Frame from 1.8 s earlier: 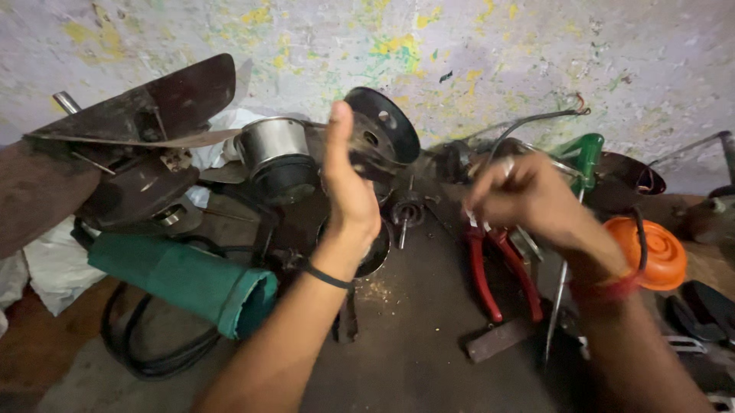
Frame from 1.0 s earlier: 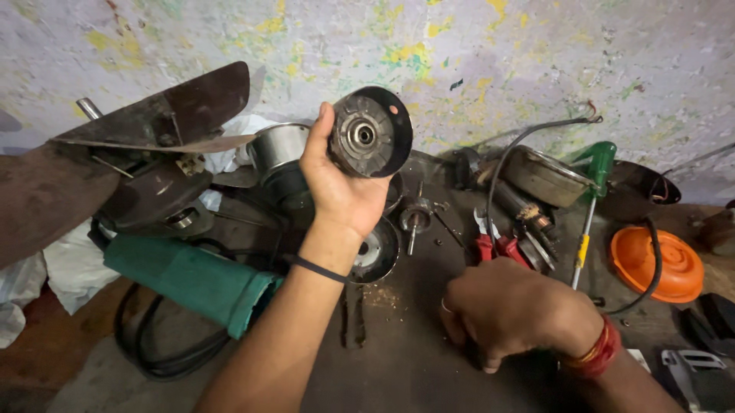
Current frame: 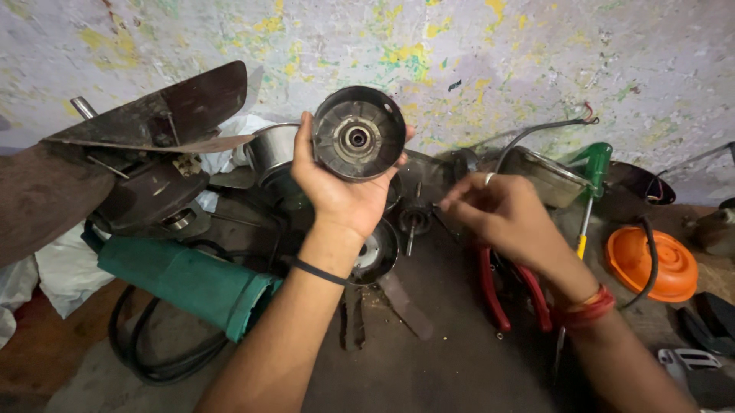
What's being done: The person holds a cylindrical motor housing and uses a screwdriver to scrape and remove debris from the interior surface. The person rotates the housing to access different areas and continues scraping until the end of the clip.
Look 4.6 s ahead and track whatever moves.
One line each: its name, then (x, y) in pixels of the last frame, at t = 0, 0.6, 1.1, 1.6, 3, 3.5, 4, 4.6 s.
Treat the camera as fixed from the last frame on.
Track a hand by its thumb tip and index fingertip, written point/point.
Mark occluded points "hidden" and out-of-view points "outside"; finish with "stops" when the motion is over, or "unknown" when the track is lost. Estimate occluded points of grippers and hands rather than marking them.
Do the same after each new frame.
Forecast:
black cylindrical motor housing: (358, 134) (365, 135) (370, 136) (381, 141) (381, 144) (384, 148) (389, 154) (397, 157)
long green-handled screwdriver: (580, 248) (580, 248) (580, 248) (642, 231) (637, 178) (521, 252) (514, 252) (530, 257)
left hand: (302, 112)/(366, 96) (312, 111)/(352, 99) (314, 108)/(347, 101) (330, 113)/(359, 108) (342, 116)/(382, 97) (361, 129)/(390, 99) (363, 136)/(396, 101) (368, 145)/(411, 108)
right hand: (455, 210)/(450, 208) (451, 228)/(467, 223) (579, 228)/(588, 224) (607, 204)/(654, 178) (518, 172)/(496, 197) (447, 203)/(438, 192) (444, 202)/(431, 198) (446, 197)/(434, 197)

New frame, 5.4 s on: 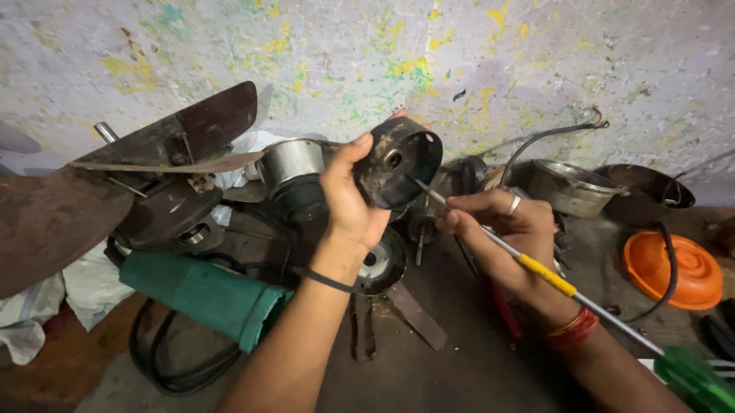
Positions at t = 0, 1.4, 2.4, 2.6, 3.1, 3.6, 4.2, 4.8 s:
black cylindrical motor housing: (399, 163) (396, 172) (399, 173) (393, 169) (402, 172) (416, 167) (403, 164) (415, 167)
long green-handled screwdriver: (547, 275) (557, 301) (521, 293) (543, 288) (527, 290) (546, 306) (558, 326) (543, 283)
left hand: (363, 137)/(402, 117) (349, 139)/(409, 115) (348, 141)/(407, 113) (345, 141)/(400, 111) (351, 144)/(411, 113) (371, 150)/(407, 127) (357, 148)/(389, 135) (368, 146)/(415, 124)
right hand: (456, 216)/(450, 207) (438, 250)/(436, 243) (424, 246)/(420, 234) (428, 245)/(421, 237) (433, 239)/(426, 230) (475, 217)/(445, 204) (495, 227)/(459, 231) (444, 221)/(444, 212)

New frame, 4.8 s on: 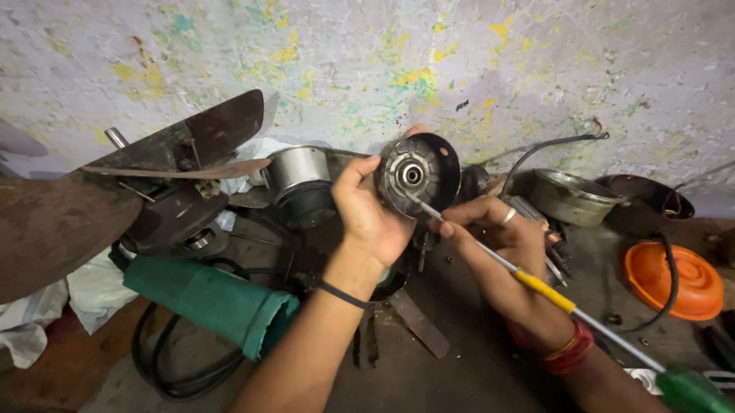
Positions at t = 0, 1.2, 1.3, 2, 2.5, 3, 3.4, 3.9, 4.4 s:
black cylindrical motor housing: (418, 176) (430, 186) (426, 184) (407, 175) (418, 165) (421, 174) (417, 177) (420, 180) (419, 183)
long green-handled screwdriver: (544, 291) (551, 305) (566, 296) (550, 292) (569, 298) (568, 254) (558, 260) (567, 249) (582, 245)
left hand: (372, 154)/(418, 133) (391, 151)/(447, 137) (381, 157)/(434, 133) (350, 138)/(419, 131) (375, 148)/(420, 136) (413, 149)/(430, 135) (403, 146)/(427, 149) (410, 155)/(432, 162) (404, 155)/(427, 158)
right hand: (446, 229)/(446, 220) (449, 247)/(449, 240) (459, 246)/(458, 242) (443, 250)/(437, 239) (464, 234)/(462, 230) (468, 217)/(467, 223) (467, 215)/(466, 222) (473, 207)/(471, 216) (479, 201)/(481, 217)

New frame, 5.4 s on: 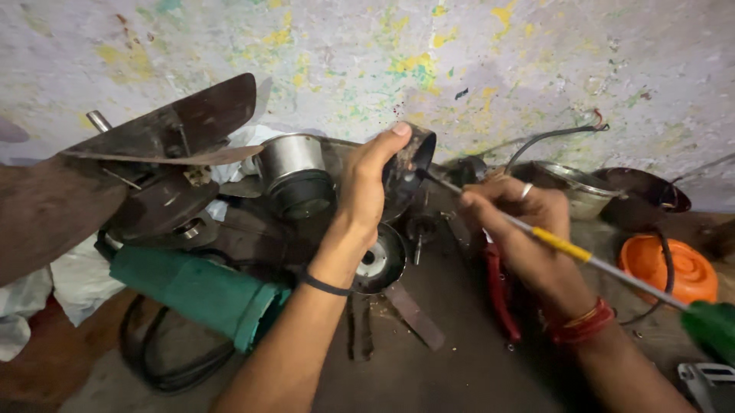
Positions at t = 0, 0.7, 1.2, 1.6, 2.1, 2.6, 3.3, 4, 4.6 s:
black cylindrical motor housing: (407, 171) (405, 167) (379, 146) (329, 128) (339, 131) (348, 130) (382, 146) (410, 160) (424, 179)
long green-handled screwdriver: (562, 244) (561, 251) (683, 213) (593, 159) (581, 166) (469, 227) (465, 242) stops
flat brown strip: (415, 317) (415, 317) (415, 317) (415, 317) (415, 317) (415, 317) (404, 303) (420, 194) (417, 219)
left hand: (399, 130)/(415, 141) (387, 123)/(406, 134) (341, 111)/(366, 113) (266, 116)/(297, 97) (279, 119)/(317, 100) (291, 113)/(332, 98) (344, 118)/(377, 108) (387, 141)/(421, 122) (394, 161)/(436, 136)
right hand: (469, 202)/(463, 205) (468, 206)/(465, 210) (552, 195)/(549, 183) (541, 192)/(540, 173) (570, 196)/(550, 186) (497, 229)/(472, 209) (392, 320)/(404, 301) (437, 217)/(431, 190) (422, 235)/(411, 216)

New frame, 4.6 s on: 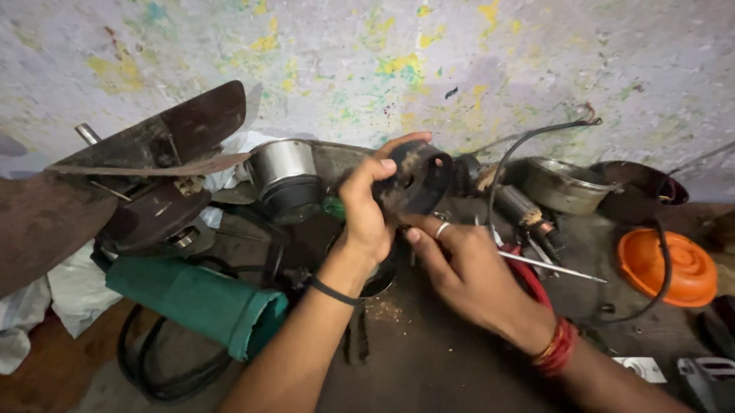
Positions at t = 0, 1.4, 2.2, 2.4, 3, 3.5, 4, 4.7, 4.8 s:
black cylindrical motor housing: (413, 180) (425, 181) (426, 182) (418, 181) (418, 188) (415, 193) (422, 194) (402, 186) (395, 182)
flat brown strip: (409, 220) (403, 218) (417, 215) hidden hidden hidden hidden (420, 210) (421, 200)
left hand: (383, 164)/(424, 137) (398, 173)/(437, 140) (404, 174)/(438, 146) (399, 169)/(434, 140) (415, 146)/(424, 173) (417, 153)/(426, 167) (416, 154)/(431, 175) (362, 151)/(423, 131) (350, 152)/(414, 126)
right hand: (414, 237)/(403, 217) (414, 235)/(400, 223) (435, 238)/(413, 212) (415, 243)/(400, 219) (408, 237)/(405, 228) (409, 248)/(410, 240) (434, 245)/(423, 222) (437, 226)/(427, 202) (440, 223)/(430, 201)

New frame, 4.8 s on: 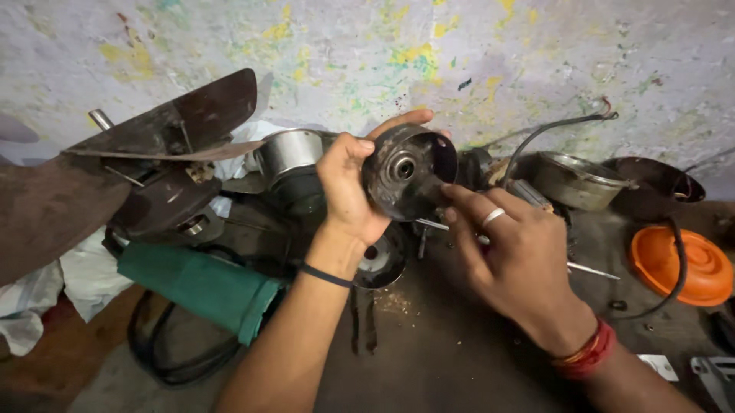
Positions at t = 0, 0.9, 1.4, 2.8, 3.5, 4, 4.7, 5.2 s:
black cylindrical motor housing: (409, 172) (441, 185) (436, 185) (434, 187) (436, 181) (417, 176) (423, 159) (430, 187)
flat brown strip: (434, 190) (413, 226) (408, 229) (415, 219) (419, 220) (517, 163) (486, 175) hidden
left hand: (365, 141)/(429, 115) (427, 163)/(453, 146) (429, 164)/(453, 148) (402, 148)/(452, 137) (415, 148)/(455, 135) (391, 132)/(429, 143) (399, 114)/(432, 136) (433, 140)/(448, 166)
right hand: (453, 213)/(444, 192) (413, 243)/(399, 232) (430, 241)/(418, 228) (421, 232)/(406, 216) (432, 242)/(408, 222) (534, 162)/(511, 151) (496, 175)/(483, 170) (454, 234)/(439, 213)

